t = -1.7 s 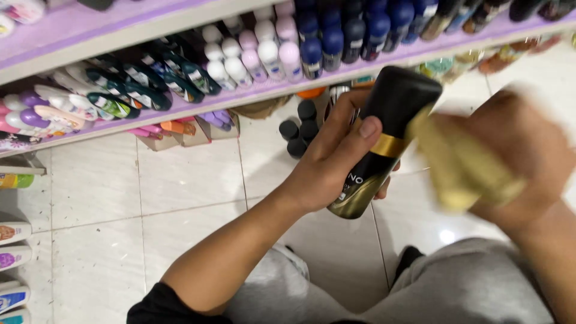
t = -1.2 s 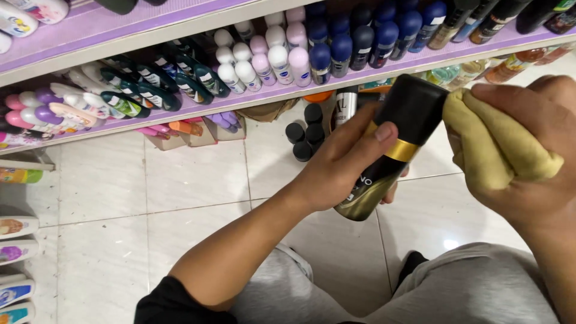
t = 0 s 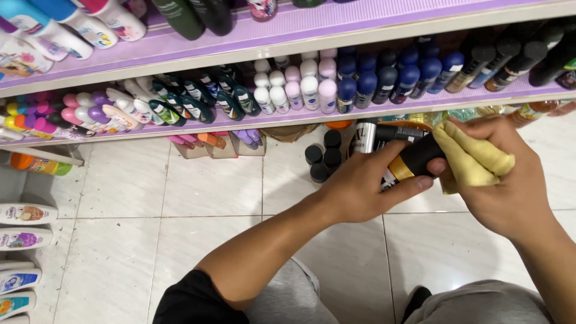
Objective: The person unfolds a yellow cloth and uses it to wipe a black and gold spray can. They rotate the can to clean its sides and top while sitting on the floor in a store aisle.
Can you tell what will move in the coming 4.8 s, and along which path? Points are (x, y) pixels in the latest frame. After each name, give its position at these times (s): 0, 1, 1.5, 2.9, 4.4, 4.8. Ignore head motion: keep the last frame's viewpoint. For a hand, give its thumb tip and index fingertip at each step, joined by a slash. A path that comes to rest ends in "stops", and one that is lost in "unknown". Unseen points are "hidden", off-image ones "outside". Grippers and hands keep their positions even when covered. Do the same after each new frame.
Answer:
black and gold spray can: (407, 166) (399, 141) (412, 157) (417, 171) outside (453, 20)
yellow cloth: (470, 157) (490, 140) (491, 130) (473, 143) outside (497, 128)
left hand: (425, 182)/(410, 164) (413, 152)/(379, 77) (432, 177)/(424, 143) (435, 191)/(434, 161) outside outside
right hand: (438, 163)/(457, 136) (481, 139)/(497, 89) (461, 171)/(473, 95) (443, 159)/(433, 137) outside (464, 147)/(475, 97)

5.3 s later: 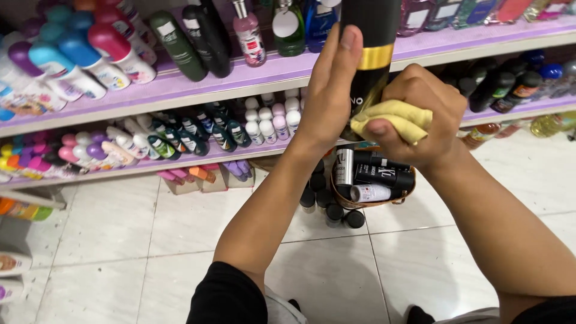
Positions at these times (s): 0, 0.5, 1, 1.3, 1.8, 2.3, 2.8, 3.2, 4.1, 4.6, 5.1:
black and gold spray can: (369, 65) (402, 92) (350, 68) (367, 69) (357, 67) (364, 88) (376, 72) (369, 83) (373, 89) (376, 99) (374, 89)
yellow cloth: (394, 120) (468, 48) (393, 91) (415, 80) (421, 47) (439, 68) (451, 38) (441, 73) (454, 84) (435, 59) (467, 42)
left hand: (350, 34)/(351, 13) (390, 69)/(402, 35) (326, 46)/(323, 31) (353, 55)/(365, 12) (375, 96)/(343, 42) (384, 109)/(369, 53) (378, 97)/(362, 36) (387, 107)/(367, 47) (391, 114)/(373, 56) (378, 130)/(364, 67) (393, 117)/(361, 68)
right hand: (374, 119)/(378, 107) (495, 13)/(479, 29) (399, 57)/(390, 84) (423, 47)/(400, 73) (409, 75)/(375, 13) (379, 67)/(400, 33) (381, 79)/(417, 1) (390, 70)/(433, 20) (401, 74)/(426, 42) (378, 114)/(399, 41) (422, 62)/(457, 9)

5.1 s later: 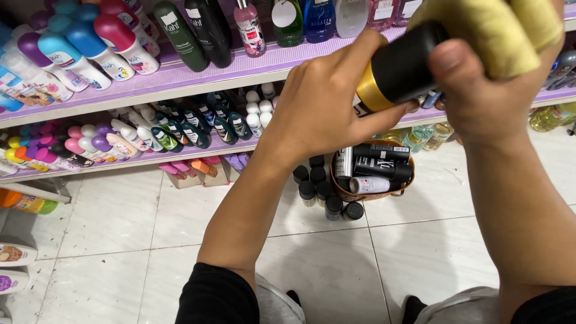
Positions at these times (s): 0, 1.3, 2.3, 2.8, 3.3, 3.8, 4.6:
black and gold spray can: (391, 77) (385, 79) (382, 93) (388, 94) (376, 53) (328, 37) (369, 57)
yellow cloth: (495, 29) (461, 60) (443, 59) (494, 65) (425, 45) (414, 79) (406, 72)
left hand: (408, 108)/(377, 55) (401, 111)/(384, 53) (378, 122)/(367, 66) (412, 130)/(399, 69) (342, 22)/(344, 6) (286, 9)/outside (349, 30)/(370, 10)
right hand: (444, 50)/outside (410, 50)/(443, 11) (379, 111)/(396, 52) (439, 66)/(463, 32) (402, 57)/outside (396, 88)/(398, 53) (412, 60)/(409, 51)

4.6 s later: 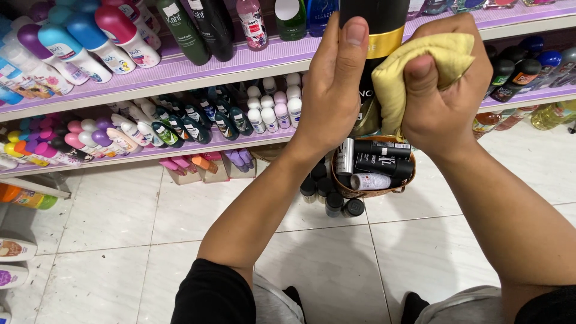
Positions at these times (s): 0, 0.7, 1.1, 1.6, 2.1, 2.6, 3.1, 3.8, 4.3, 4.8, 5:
black and gold spray can: (374, 56) (419, 86) (374, 58) (424, 88) (361, 45) (434, 85) (406, 53) (324, 51) (342, 51) (336, 46) (338, 48)
yellow cloth: (412, 72) (498, 41) (425, 89) (509, 30) (405, 122) (506, 21) (512, 18) (400, 110) (398, 73) (381, 97) (375, 116)
left hand: (355, 27)/(376, 8) (385, 45)/(409, 36) (332, 26)/(356, 6) (393, 52)/(409, 39) (324, 6)/outside (418, 72)/(435, 62) (373, 26)/outside (267, 3)/(332, 0) (325, 9)/outside (334, 13)/outside (321, 22)/outside
right hand: (418, 59)/(415, 51) outside/(507, 15) (406, 100)/(415, 69) (538, 11)/outside (374, 129)/(396, 102) outside/(549, 14) outside (382, 140)/(374, 87) (408, 61)/(379, 24) (345, 109)/(377, 46) (357, 112)/(378, 73)

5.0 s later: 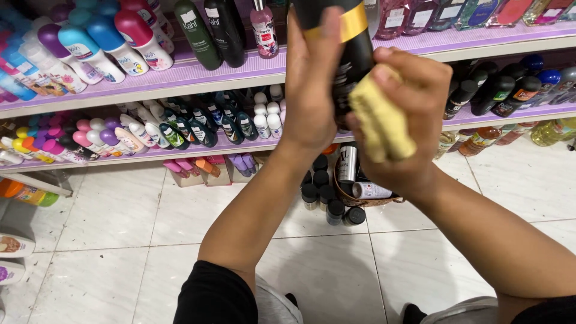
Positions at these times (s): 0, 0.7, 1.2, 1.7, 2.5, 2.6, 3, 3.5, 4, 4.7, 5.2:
black and gold spray can: (344, 47) (342, 51) (346, 41) (363, 25) (362, 49) (363, 53) (346, 46) (371, 42) (367, 38) (371, 51) (369, 44)
yellow cloth: (380, 115) (396, 73) (415, 79) (408, 80) (419, 56) (416, 58) (410, 68) (425, 49) (420, 58) (433, 57) (421, 78)
left hand: (327, 21)/outside (305, 5)/outside (326, 8)/outside (369, 20)/outside (363, 28)/outside (365, 27)/outside (370, 26)/outside (386, 38)/outside (386, 32)/outside (383, 45)/outside (373, 39)/outside
right hand: (362, 111)/(384, 72) (338, 126)/(381, 22) (370, 94)/(405, 29) (362, 83)/(416, 21) (371, 95)/(386, 13) (368, 94)/(390, 12) (369, 94)/(406, 14) (359, 94)/outside (363, 89)/outside (359, 115)/outside (358, 99)/(421, 20)

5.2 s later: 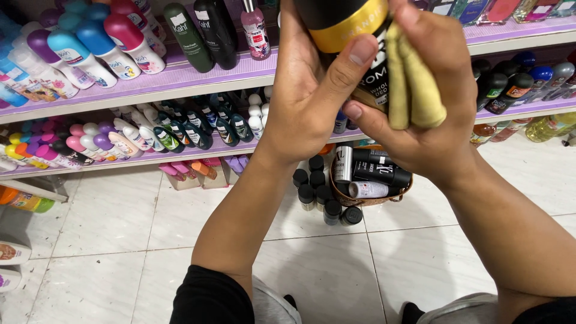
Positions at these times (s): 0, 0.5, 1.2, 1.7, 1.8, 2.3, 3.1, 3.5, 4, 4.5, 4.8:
black and gold spray can: (360, 47) (352, 53) (353, 56) (350, 59) (352, 55) (347, 50) (336, 40) (333, 46) (327, 47) (328, 40) (328, 46)
yellow cloth: (412, 79) (405, 69) (405, 96) (412, 60) (417, 59) (401, 67) (410, 70) (387, 73) (405, 67) (383, 85) (422, 61)
left hand: (363, 41)/outside (360, 40)/outside (368, 59)/outside (331, 35)/(318, 1) (328, 32)/outside (338, 31)/outside (328, 18)/outside (326, 24)/outside (317, 21)/outside (334, 30)/outside (311, 25)/outside
right hand: (350, 101)/(411, 22) (335, 131)/(406, 4) (345, 124)/(422, 34) (348, 137)/(367, 27) (355, 135)/(368, 21) (341, 112)/(377, 13) (355, 96)/(398, 27) (330, 104)/(375, 19) (354, 98)/(391, 30) (339, 87)/(352, 68) (374, 81)/(425, 24)

